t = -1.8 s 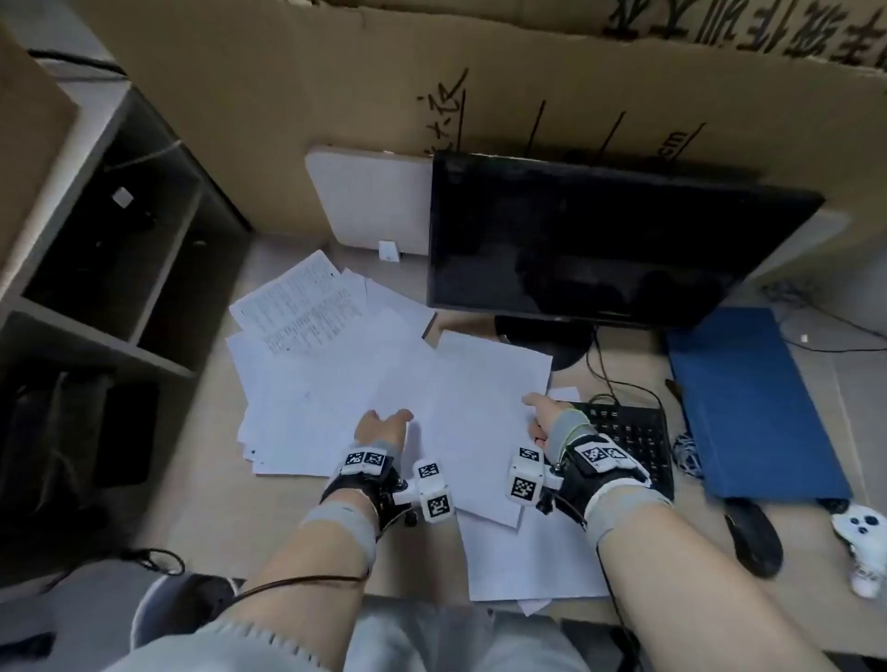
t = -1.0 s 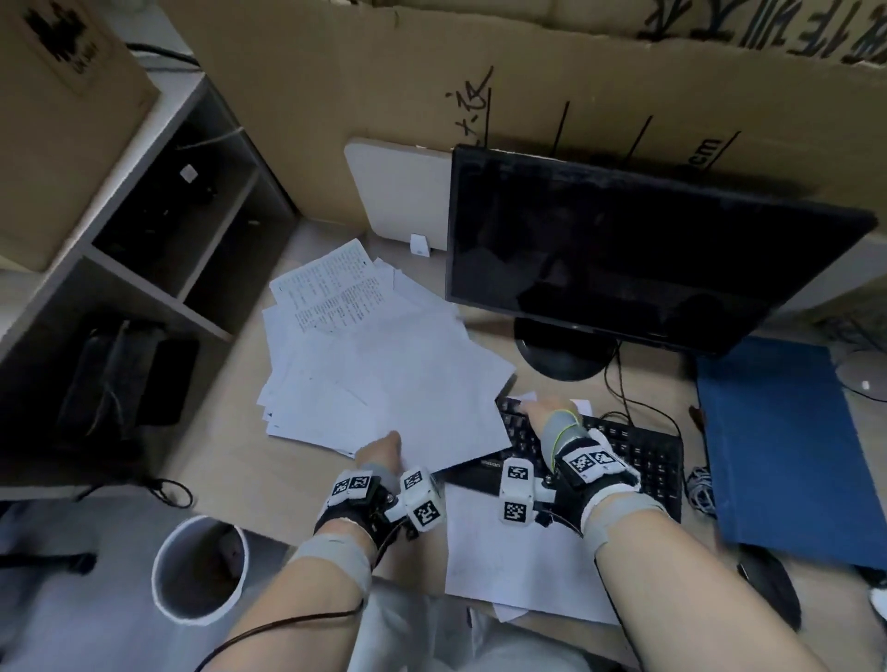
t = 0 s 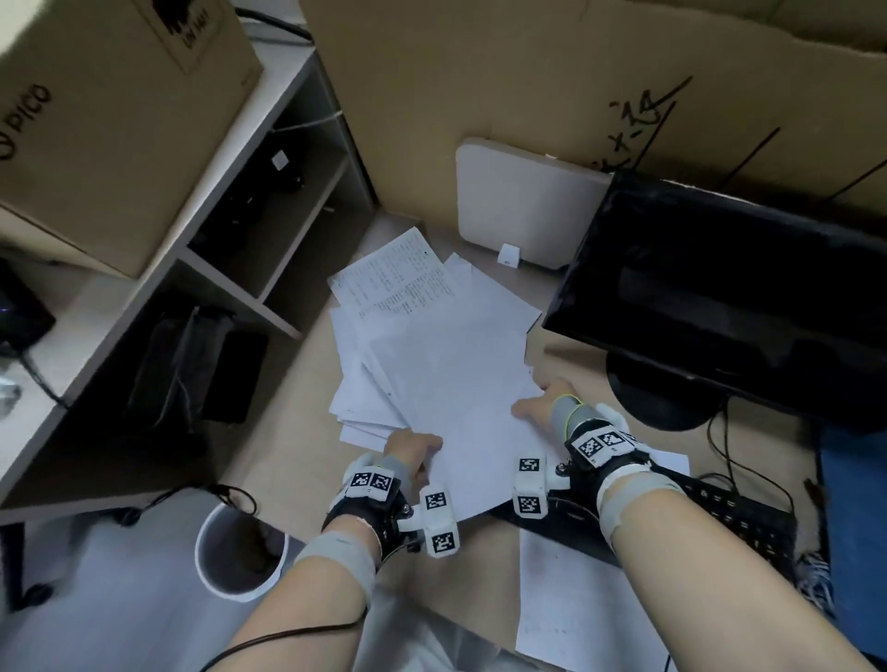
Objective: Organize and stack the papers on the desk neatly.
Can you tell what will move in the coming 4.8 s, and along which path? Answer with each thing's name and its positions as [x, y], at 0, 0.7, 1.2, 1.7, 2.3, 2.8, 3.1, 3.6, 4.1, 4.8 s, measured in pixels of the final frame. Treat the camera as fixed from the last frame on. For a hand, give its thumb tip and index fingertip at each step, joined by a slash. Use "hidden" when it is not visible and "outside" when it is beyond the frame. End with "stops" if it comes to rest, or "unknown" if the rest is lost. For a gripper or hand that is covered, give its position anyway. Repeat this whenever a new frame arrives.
stack of white papers: [455, 388] [418, 347] [427, 353] [447, 349] [430, 368] [452, 341] [459, 351] [464, 344] [470, 355] [411, 371]
left hand: [437, 449]/[426, 449] [380, 378]/[375, 375] [371, 363]/[364, 351] [373, 350]/[376, 367] [374, 367]/[379, 355] [382, 341]/[396, 331] [415, 324]/[389, 307] [423, 331]/[415, 338] [428, 353]/[420, 350] [371, 364]/[346, 367]
right hand: [519, 410]/[544, 386] [471, 344]/[478, 336] [483, 360]/[503, 341] [487, 389]/[495, 385] [481, 389]/[473, 383] [494, 348]/[508, 344] [485, 340]/[535, 348] [497, 349]/[524, 361] [491, 347]/[510, 359] [454, 354]/[497, 341]

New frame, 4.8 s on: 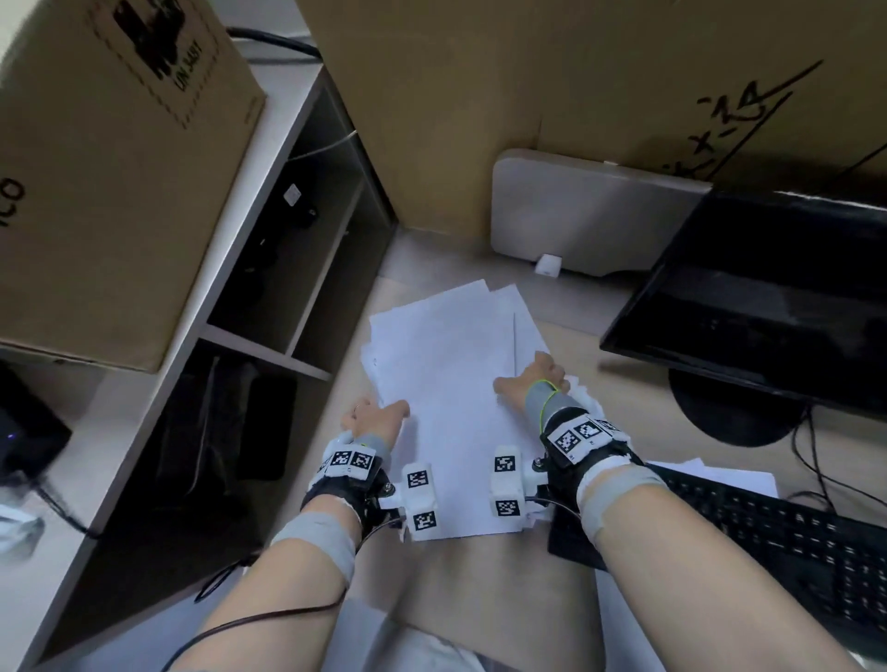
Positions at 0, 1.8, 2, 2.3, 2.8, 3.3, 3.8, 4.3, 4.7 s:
stack of white papers: [455, 409] hidden [501, 433] [489, 431] [474, 421] [449, 407] [410, 416] [408, 409] [389, 424]
printed sheets with colored highlights: hidden [406, 406] [406, 406] [406, 406] [406, 406] [406, 406] [515, 423] [499, 382] [464, 426]
left hand: [412, 408]/[381, 408] [425, 533]/[428, 534] [363, 472]/[375, 476] [413, 447]/[401, 442] [406, 462]/[399, 452] [413, 425]/[394, 425] [378, 432]/[360, 431] [362, 426]/[355, 424] [337, 446]/[338, 439]

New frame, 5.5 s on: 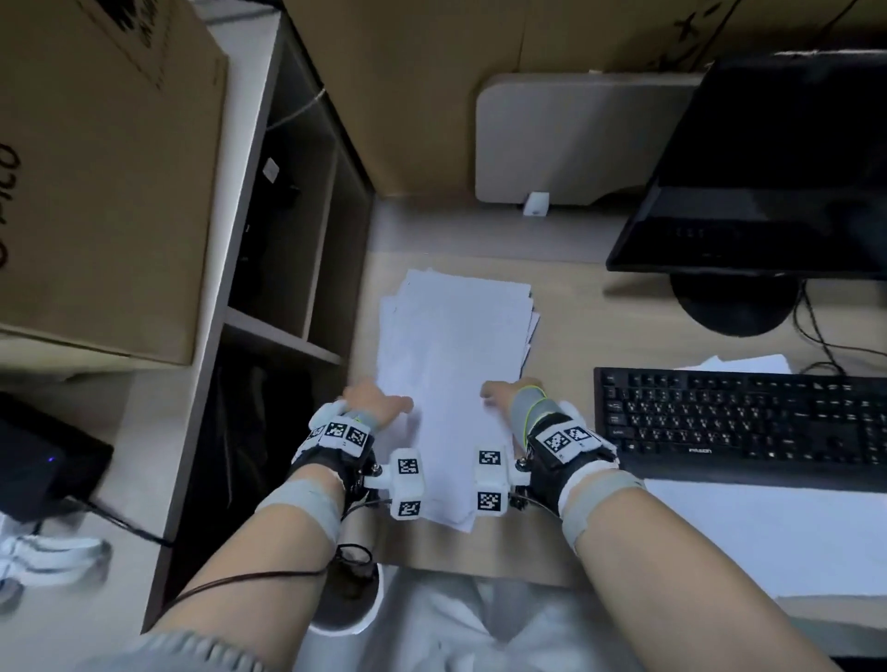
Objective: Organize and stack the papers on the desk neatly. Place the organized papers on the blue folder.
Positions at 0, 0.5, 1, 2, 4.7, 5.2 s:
stack of white papers: [450, 388] [465, 407] [474, 251] [463, 311] hidden [744, 450]
small bunch of white sheets: [783, 538] [783, 538] [783, 538] [783, 538] hidden outside
left hand: [414, 406]/[376, 395] [442, 436]/[425, 427] [415, 340]/[412, 328] [396, 337]/[393, 325] unknown
right hand: [478, 393]/[495, 402] [503, 420]/[530, 419] [547, 306]/[544, 288] [534, 312]/[533, 311] unknown

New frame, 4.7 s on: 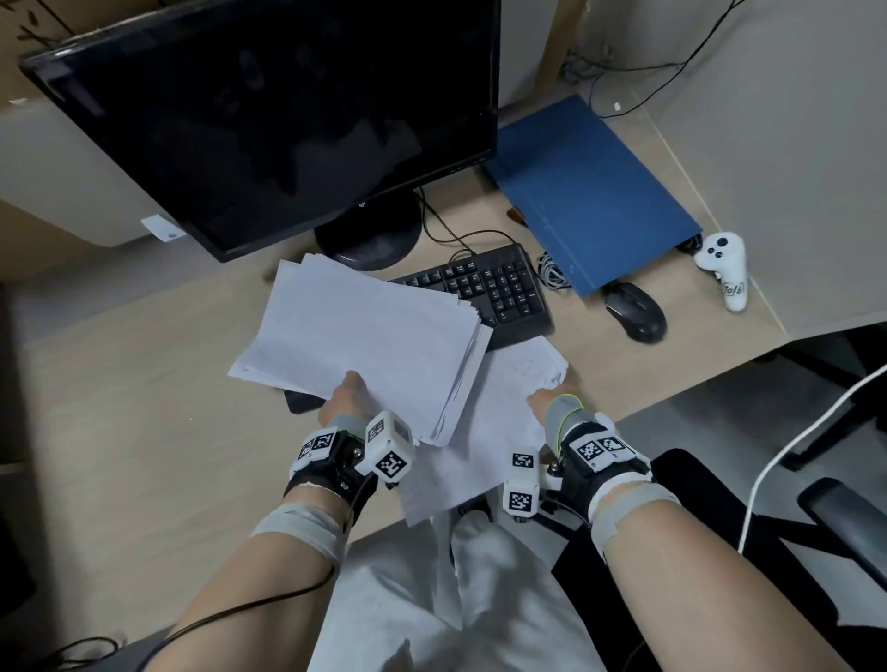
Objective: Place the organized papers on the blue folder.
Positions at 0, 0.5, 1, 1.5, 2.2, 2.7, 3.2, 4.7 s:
stack of white papers: hidden [384, 363] [382, 360] [386, 353] [347, 315] [393, 347] [416, 345] [432, 364]
small bunch of white sheets: hidden [499, 416] [536, 438] [633, 410] [424, 334] [410, 333] [442, 311] hidden

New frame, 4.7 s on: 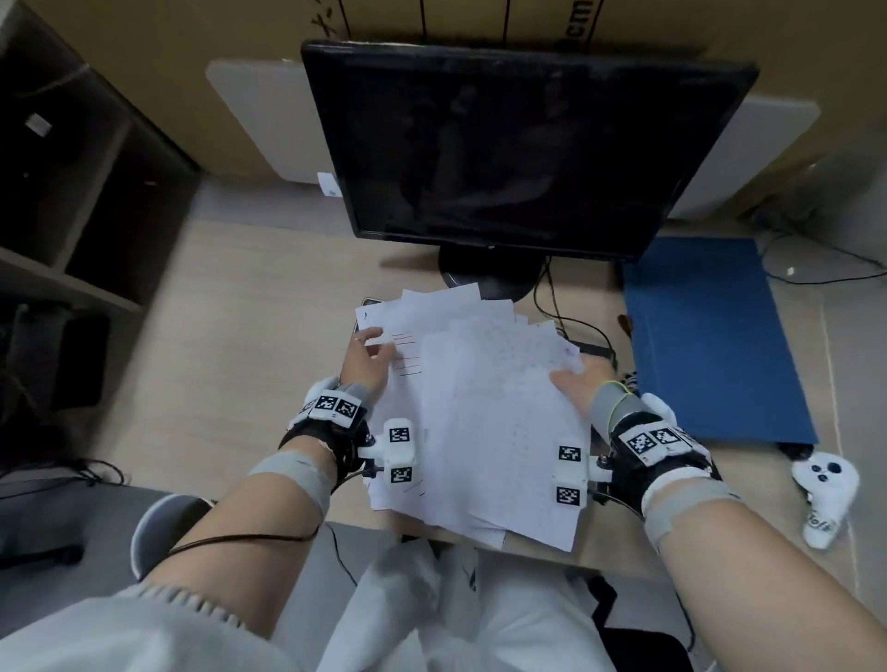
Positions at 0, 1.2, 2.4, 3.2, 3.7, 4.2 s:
stack of white papers: [474, 416] [442, 395] [450, 411] [424, 302] [176, 219] [101, 205]
left hand: [389, 345]/[383, 336] [381, 353]/[359, 333] [378, 367]/[364, 390] [374, 346]/[372, 327] [169, 303]/[162, 293] [73, 277]/[61, 266]
right hand: [559, 378]/[560, 372] [520, 323]/[510, 330] [552, 379]/[567, 419] [453, 354]/[481, 348] [274, 256]/[289, 253] [187, 240]/[185, 227]

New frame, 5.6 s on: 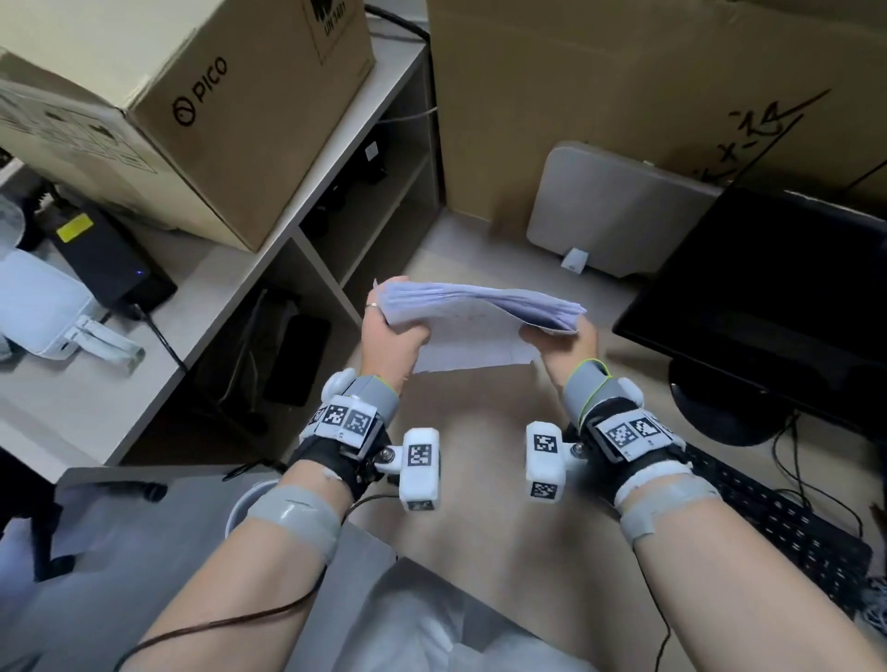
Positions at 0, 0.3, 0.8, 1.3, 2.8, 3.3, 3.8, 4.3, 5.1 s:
stack of white papers: [475, 321] [476, 311] [475, 313] [476, 311] [477, 331] [476, 323] [478, 323] [547, 350] [508, 357]
left hand: [425, 330]/[414, 283] [416, 274]/[404, 277] [375, 311]/[380, 297] [393, 279]/[405, 278] [424, 337]/[424, 324] [434, 328]/[414, 303] [435, 322]/[420, 307] [492, 334]/[486, 318] [469, 356]/[462, 360]
right hand: [526, 329]/[530, 311] [518, 315]/[540, 285] [526, 316]/[538, 289] [532, 325]/[539, 299] [512, 321]/[529, 310] [545, 265]/[551, 275] [568, 269]/[555, 265] [597, 364]/[603, 344] [559, 371]/[553, 362]

